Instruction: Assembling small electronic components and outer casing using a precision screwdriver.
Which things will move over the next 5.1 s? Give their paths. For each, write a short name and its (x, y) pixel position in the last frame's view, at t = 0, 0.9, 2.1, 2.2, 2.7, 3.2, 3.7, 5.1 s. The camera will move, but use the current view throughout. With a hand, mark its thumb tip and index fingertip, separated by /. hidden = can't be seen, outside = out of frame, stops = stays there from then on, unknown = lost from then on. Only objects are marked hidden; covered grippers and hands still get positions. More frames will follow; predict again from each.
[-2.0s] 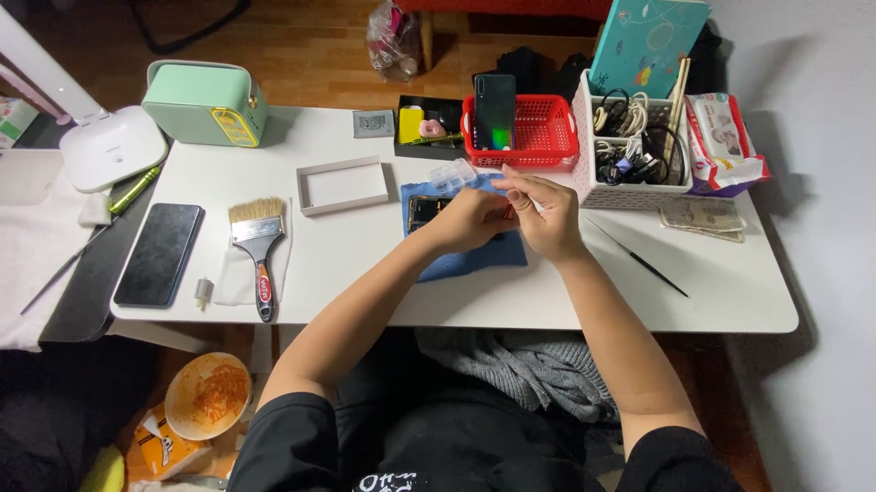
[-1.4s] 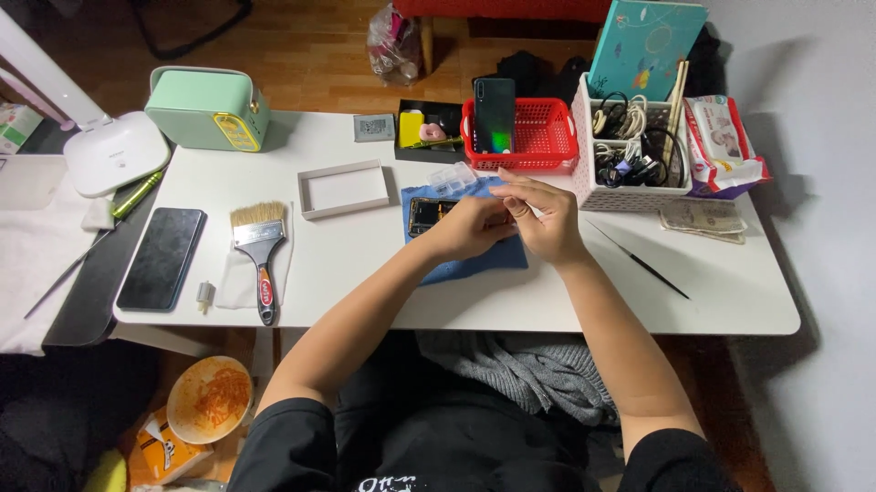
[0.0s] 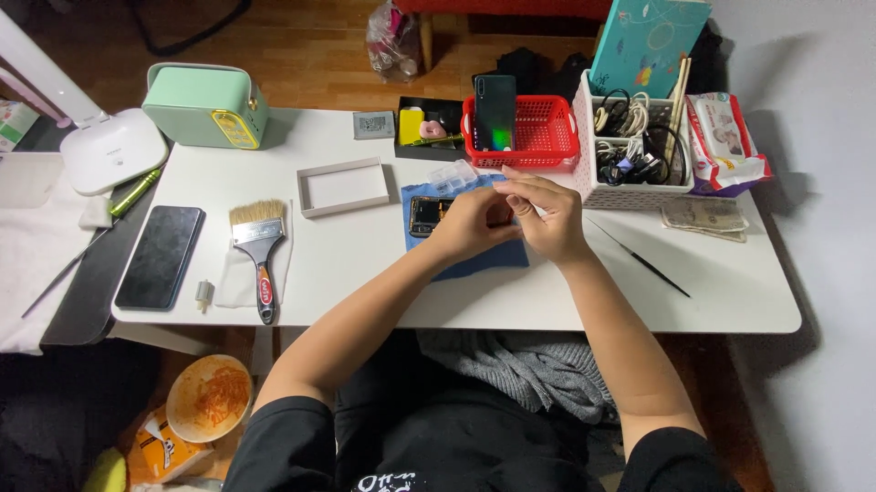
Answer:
left hand: (528, 233)/(509, 220) (526, 229)/(511, 215) (515, 219)/(514, 215) (514, 222)/(514, 218) (519, 221)/(512, 222) (527, 222)/(513, 215) (516, 226)/(502, 218) (516, 221)/(512, 208)

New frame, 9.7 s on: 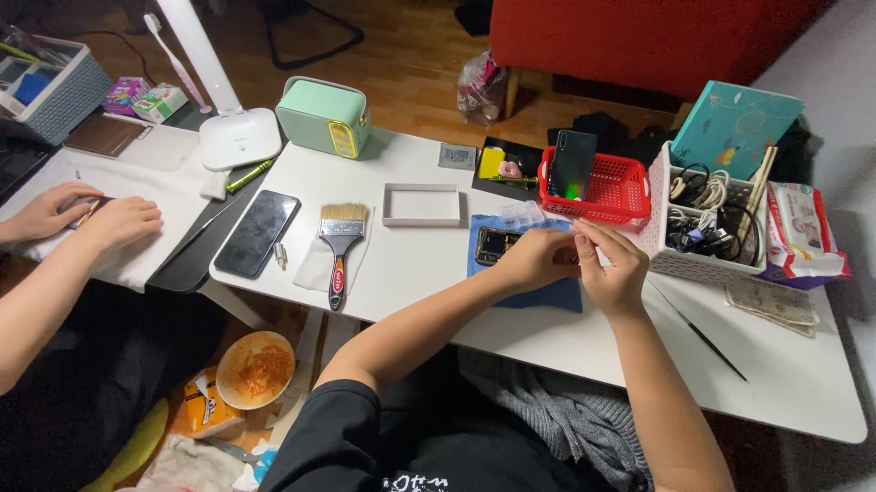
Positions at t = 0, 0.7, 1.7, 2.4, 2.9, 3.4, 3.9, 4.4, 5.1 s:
red precision screwdriver: (575, 256) (580, 248) (573, 196) (537, 215) (535, 214) (548, 205) (558, 204) (561, 204) (574, 200)
left hand: (587, 271)/(575, 263) (582, 269)/(583, 263) (531, 208)/(538, 203) (506, 208)/(508, 206) (505, 207)/(508, 206) (515, 215)/(522, 202) (523, 220)/(525, 210) (526, 210)/(526, 205) (535, 210)/(530, 202)
right hand: (576, 232)/(572, 222) (574, 233)/(577, 225) (587, 183)/(578, 190) (541, 203)/(541, 211) (533, 207)/(535, 213) (560, 194)/(555, 203) (576, 193)/(565, 201) (585, 193)/(573, 196) (601, 191)/(584, 193)

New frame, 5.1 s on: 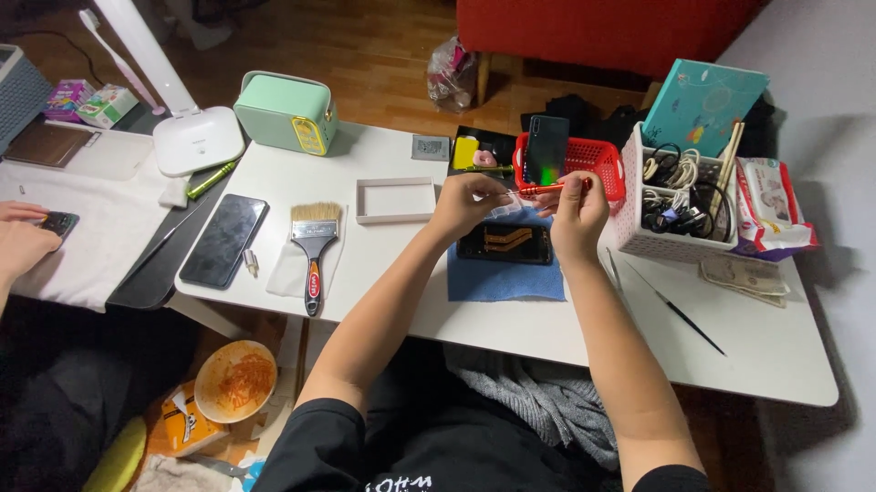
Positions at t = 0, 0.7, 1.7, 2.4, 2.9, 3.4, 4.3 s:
red precision screwdriver: (552, 189) (551, 188) (547, 191) (529, 200) (526, 205) stops
left hand: (512, 200)/(507, 193) (513, 199)/(507, 189) (514, 198)/(508, 192) (502, 209)/(504, 206) (498, 215)/(499, 214) (503, 215)/(502, 213) (505, 216)/(502, 215)
right hand: (578, 178)/(561, 180) (580, 179)/(564, 181) (571, 182)/(559, 183) (543, 189)/(539, 198) (536, 192)/(535, 201) (533, 197)/(533, 203) (531, 198)/(532, 203)

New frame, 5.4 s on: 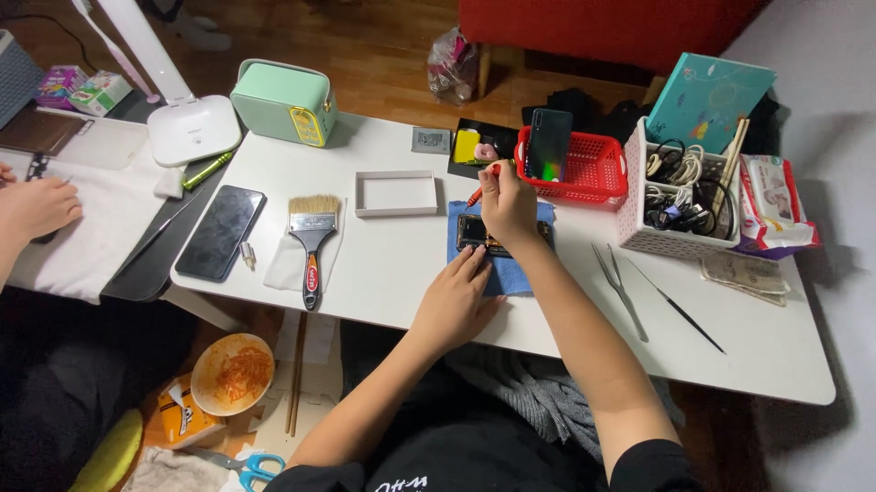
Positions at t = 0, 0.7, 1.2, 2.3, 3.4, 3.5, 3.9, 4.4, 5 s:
red precision screwdriver: (478, 193) (474, 196) (461, 196) (461, 192) (465, 189) (467, 186) (467, 190) (463, 191) (459, 195)
right hand: (485, 169)/(485, 179) (474, 175)/(478, 182) (456, 169)/(446, 151) (460, 177)/(450, 155) (454, 185)/(455, 162) (456, 181)/(463, 156) (456, 187)/(462, 162) (453, 186)/(455, 162) (453, 188)/(446, 169)

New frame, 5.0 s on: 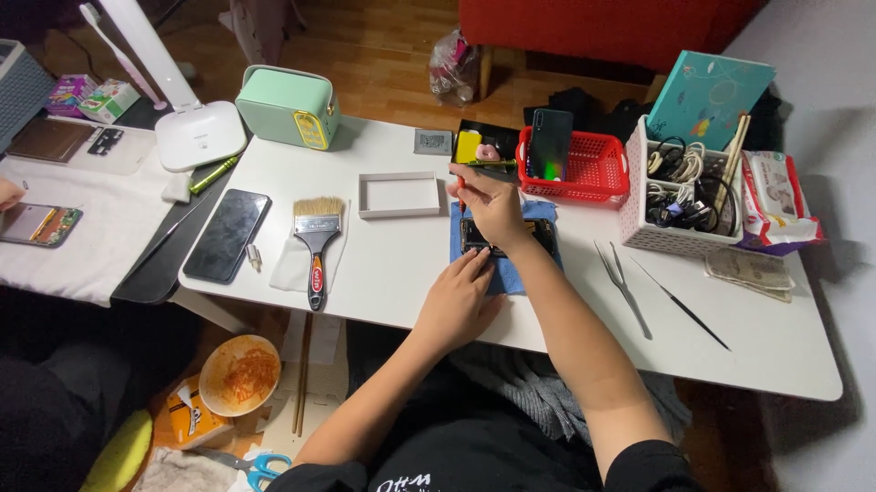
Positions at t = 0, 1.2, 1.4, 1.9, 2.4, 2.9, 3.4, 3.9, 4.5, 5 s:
red precision screwdriver: (461, 194) (481, 185) (522, 165) (508, 176) (505, 178) (503, 177) (480, 202) (474, 208) stops
right hand: (455, 188)/(448, 169) (470, 174)/(487, 148) (521, 153)/(545, 135) (500, 171)/(513, 148) (494, 173)/(505, 150) (494, 171)/(506, 147) (467, 192)/(480, 167) (463, 197)/(471, 177) stops

